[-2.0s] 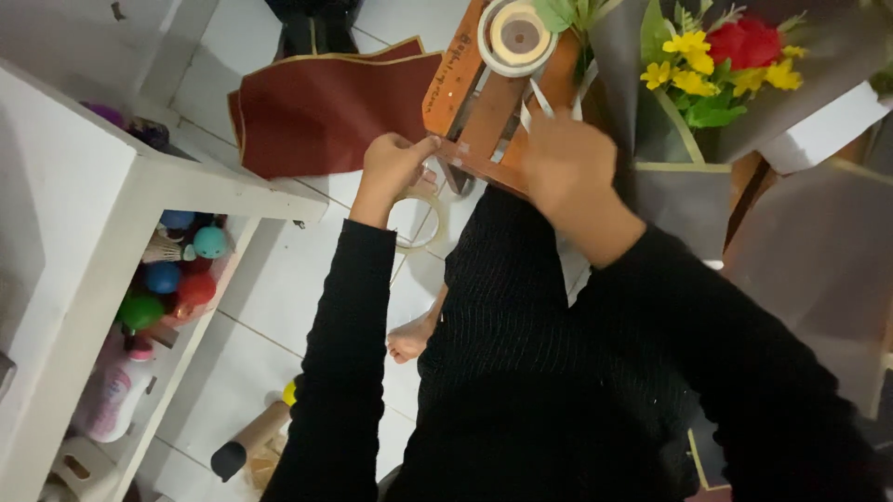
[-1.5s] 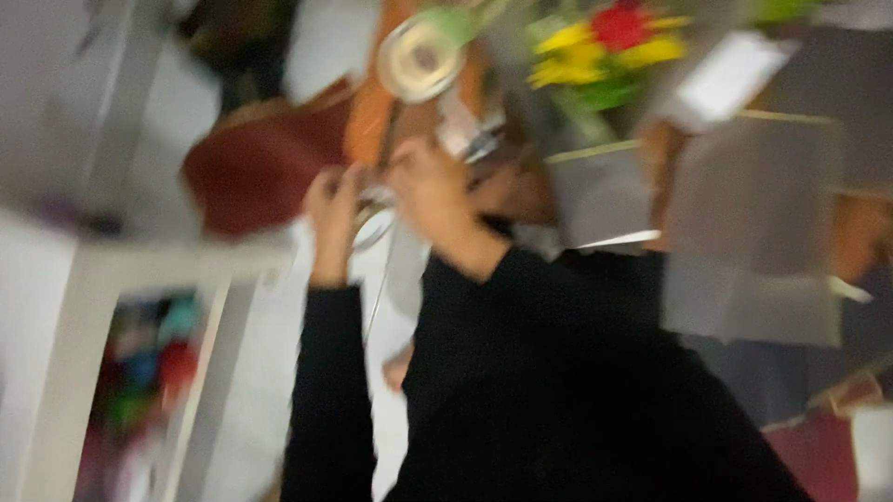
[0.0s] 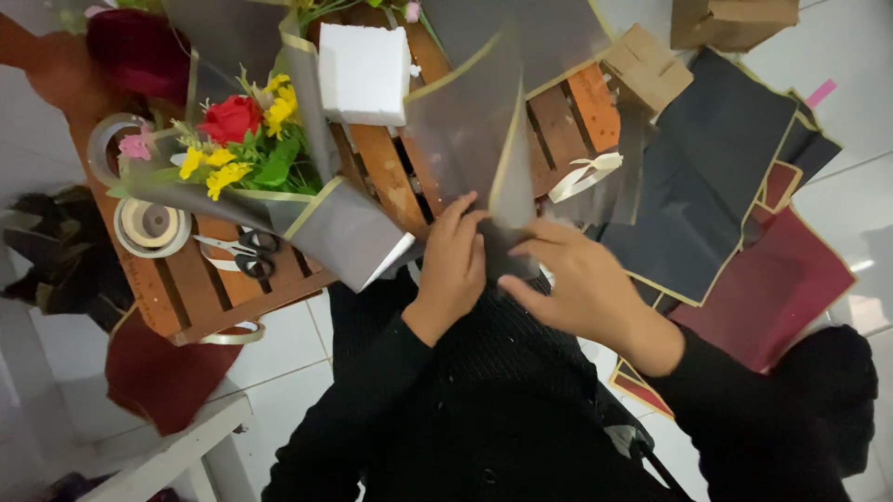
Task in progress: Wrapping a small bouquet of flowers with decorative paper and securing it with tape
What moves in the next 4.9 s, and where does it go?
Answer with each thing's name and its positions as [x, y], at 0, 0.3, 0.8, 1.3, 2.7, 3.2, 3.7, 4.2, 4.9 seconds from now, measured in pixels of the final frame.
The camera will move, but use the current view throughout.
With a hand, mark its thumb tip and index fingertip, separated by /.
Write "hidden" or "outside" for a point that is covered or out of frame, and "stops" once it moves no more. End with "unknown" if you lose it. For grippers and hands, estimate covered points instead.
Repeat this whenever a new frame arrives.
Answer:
left hand: [475, 233]/[487, 209] [481, 220]/[479, 233] [477, 219]/[477, 222] [469, 230]/[468, 217] [468, 236]/[468, 212] [470, 240]/[474, 214] [470, 244]/[472, 217] stops
right hand: [506, 281]/[512, 256] [490, 295]/[499, 270] [477, 231]/[481, 203] [469, 229]/[468, 200] [465, 146]/[470, 149] [454, 178]/[455, 175] [448, 183]/[451, 180] [457, 190]/[458, 179] [477, 211]/[450, 194]

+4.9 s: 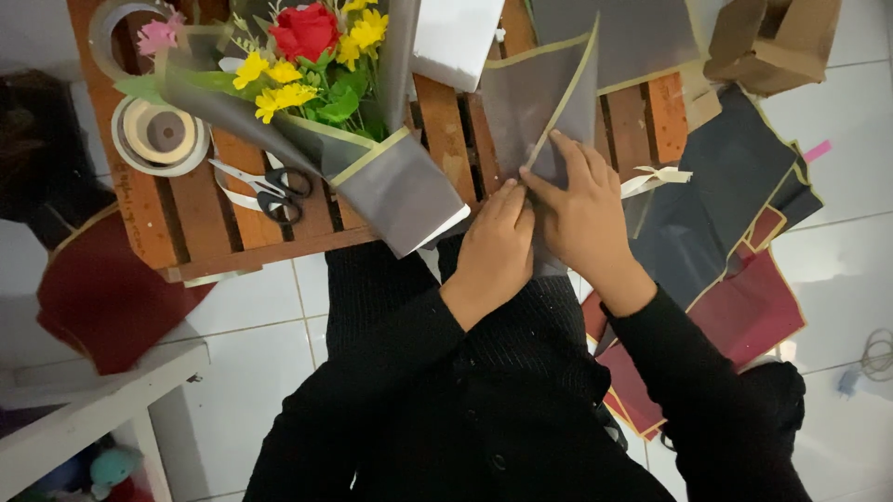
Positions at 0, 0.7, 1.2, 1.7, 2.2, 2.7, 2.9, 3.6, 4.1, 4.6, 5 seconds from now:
wrapped red and yellow bouquet: [343, 106] [343, 106] [343, 106] [343, 106] [351, 138] [502, 117] [528, 114] [551, 102] [529, 87] [508, 61] [527, 78]
gray gold-edged wrapping sheet: [541, 131] [546, 134] [553, 145] [542, 159] [539, 157] [607, 160] [616, 164] [612, 158] [612, 157] [618, 141] [608, 152]
left hand: [526, 229]/[529, 206] [526, 235]/[531, 212] [492, 252]/[510, 230] [389, 238]/[375, 256] [394, 263]/[389, 246] [494, 256]/[475, 213] [495, 239]/[475, 206] [499, 205]/[474, 179] [506, 197]/[462, 167] [498, 199]/[465, 166] [500, 202]/[464, 179]
right hand: [548, 198]/[522, 174] [558, 187]/[530, 160] [571, 223]/[601, 222] [554, 229]/[578, 205] [508, 239]/[531, 198] [526, 236]/[558, 195] [562, 229]/[584, 192] [554, 215]/[546, 236] [582, 204]/[575, 225] [562, 205]/[562, 198] [564, 204]/[580, 196]

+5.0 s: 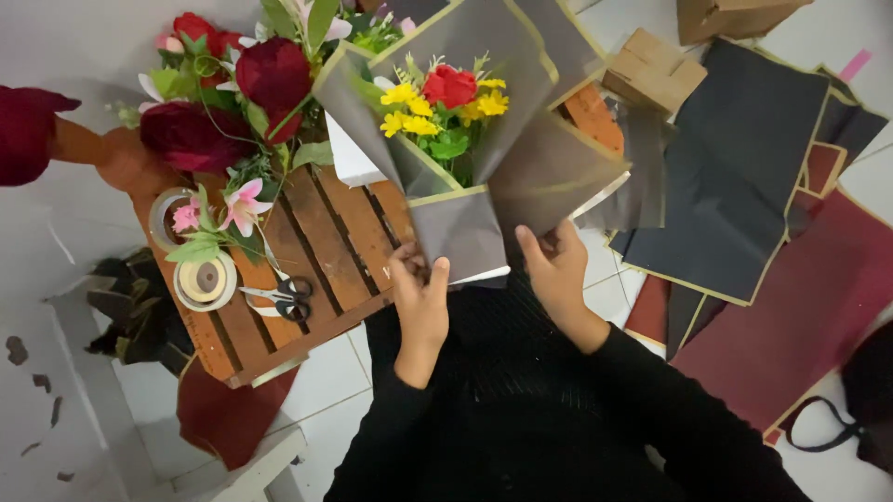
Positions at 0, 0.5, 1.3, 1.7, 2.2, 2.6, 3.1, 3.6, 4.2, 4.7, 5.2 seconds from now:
wrapped red and yellow bouquet: [446, 148] [456, 144] [472, 152] [478, 158] [477, 163] [453, 183] [455, 186] [399, 174] [404, 178] [416, 158] [428, 162]
gray gold-edged wrapping sheet: [547, 179] [497, 204] [550, 187] [556, 190] [539, 199] [528, 209] [555, 189] [512, 182] [508, 193] [495, 176] [494, 176]
left hand: [445, 260]/[416, 248] [460, 261]/[420, 240] [467, 257]/[420, 236] [467, 265]/[434, 269] [473, 272]/[449, 255] [473, 278]/[447, 246] [464, 292]/[428, 240] [433, 267]/[409, 232] [432, 269]/[404, 236] [454, 240]/[426, 218] [459, 249]/[411, 234]
right hand: [523, 236]/[537, 224] [487, 243]/[519, 231] [544, 166]/[545, 159] [516, 249]/[545, 221] [504, 245]/[532, 196] [494, 269]/[518, 211] [531, 209]/[523, 199] [475, 241]/[493, 192] [514, 150]/[513, 127] [491, 245]/[498, 222] [473, 261]/[494, 208]

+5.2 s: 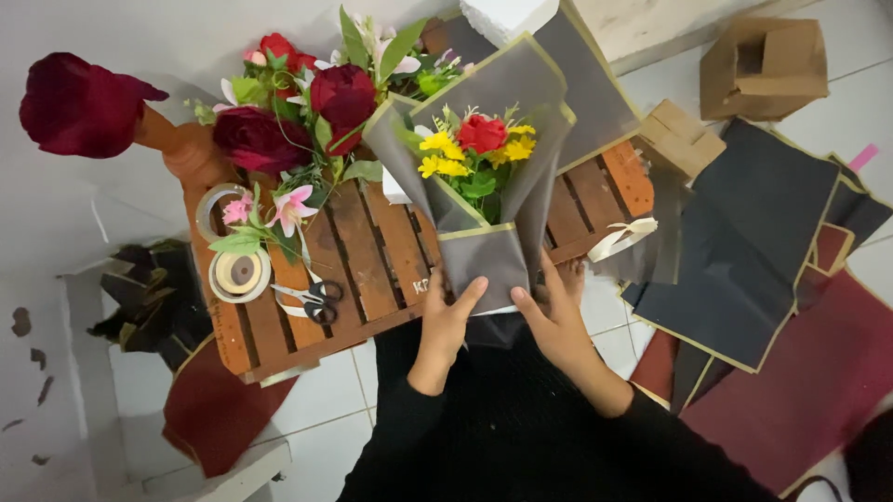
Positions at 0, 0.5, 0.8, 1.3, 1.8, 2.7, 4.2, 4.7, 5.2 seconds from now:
wrapped red and yellow bouquet: [477, 188] [491, 197] [394, 193] [368, 205] [438, 188] [470, 209] [442, 183] [486, 180] [492, 184]
gray gold-edged wrapping sheet: [537, 209] [580, 215] [556, 219] [510, 277] [542, 225] [541, 247] [536, 234] [542, 238] [559, 222]
left hand: [500, 270]/[448, 253] [475, 288]/[444, 250] [400, 301]/[389, 263] [388, 322]/[381, 278] [459, 280]/[432, 256] [451, 304]/[433, 277] [457, 297]/[441, 277] [494, 285]/[480, 278] [504, 279]/[481, 274]
right hand: [509, 284]/[532, 239] [565, 257]/[564, 252] [551, 269]/[575, 246] [517, 297]/[526, 266] [513, 261]/[523, 237] [501, 283]/[539, 243] [551, 170]/[604, 133] [543, 269]/[555, 276] [537, 290]/[539, 286]

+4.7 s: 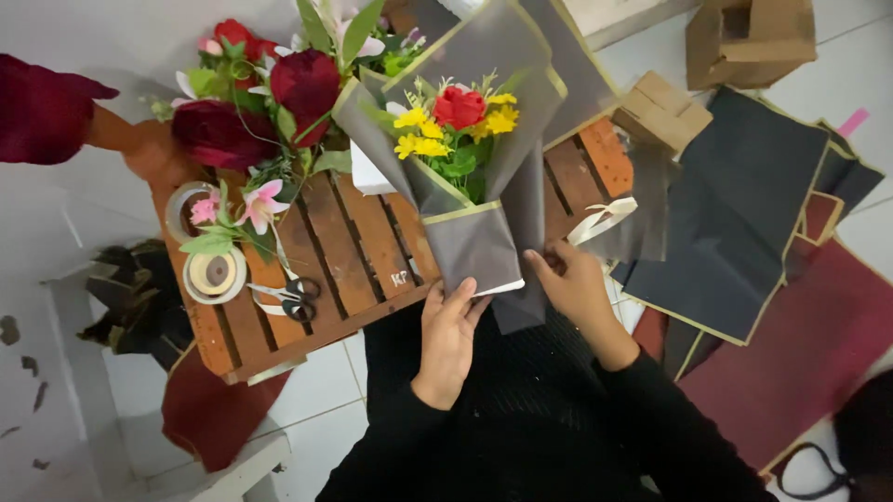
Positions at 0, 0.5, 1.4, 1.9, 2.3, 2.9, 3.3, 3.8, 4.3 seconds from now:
wrapped red and yellow bouquet: [460, 167] [466, 172] [479, 184] [475, 180] [476, 182] [508, 188] [501, 184] [490, 175] [474, 175]
gray gold-edged wrapping sheet: [525, 223] [541, 207] [540, 212] [545, 217] [540, 214] [569, 225] [561, 220] [559, 209] [554, 202]
left hand: [473, 276]/[460, 269] [481, 270]/[460, 265] [495, 285]/[457, 273] [477, 264]/[438, 270] [476, 284]/[456, 272] [493, 301]/[471, 270] [498, 299]/[454, 251] [484, 292]/[445, 246] [472, 292]/[435, 238]
right hand: [527, 255]/[540, 261] [521, 277]/[523, 273] [513, 268]/[517, 262] [524, 276]/[539, 301] [506, 270]/[520, 224] [493, 276]/[534, 225] [484, 278]/[511, 239] [501, 269]/[518, 221] [502, 273]/[509, 235]

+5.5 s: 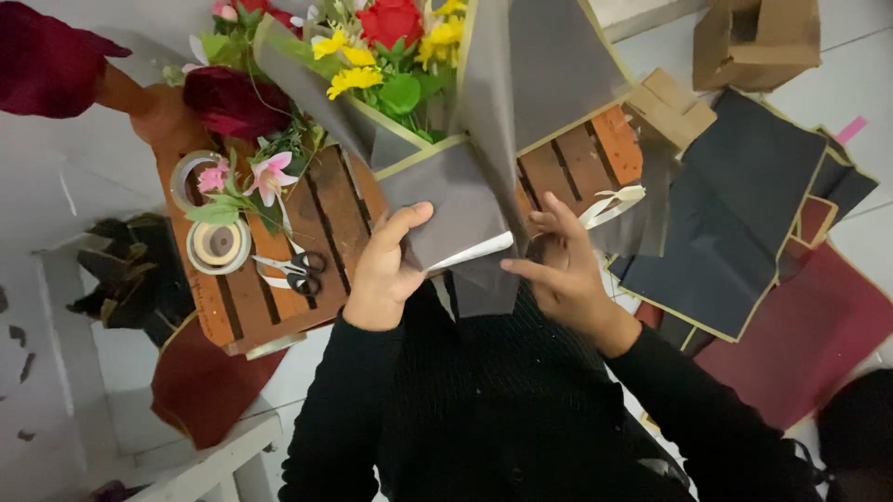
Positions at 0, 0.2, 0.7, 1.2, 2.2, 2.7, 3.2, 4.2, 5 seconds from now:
wrapped red and yellow bouquet: [412, 119] [406, 112] [406, 111] [411, 114] [313, 156] [373, 153] [412, 147] [451, 155] [436, 165]
gray gold-edged wrapping sheet: [495, 167] [494, 165] [517, 155] [521, 135] [478, 144] [495, 142] [501, 156] [528, 169] [518, 182]
left hand: [433, 207]/[423, 202] [426, 199]/[422, 203] [423, 190]/[426, 189] [411, 197]/[429, 187] [338, 245]/[352, 208] [400, 244]/[411, 221] [443, 248]/[427, 209] [467, 262]/[416, 206] [459, 243]/[429, 219]
right hand: [533, 255]/[502, 265] [517, 265]/[504, 285] [523, 241]/[505, 249] [515, 252]/[508, 247] [519, 207]/[521, 217] [520, 202]/[532, 193] [504, 271]/[518, 216] [479, 267]/[520, 189] [485, 262]/[523, 194]

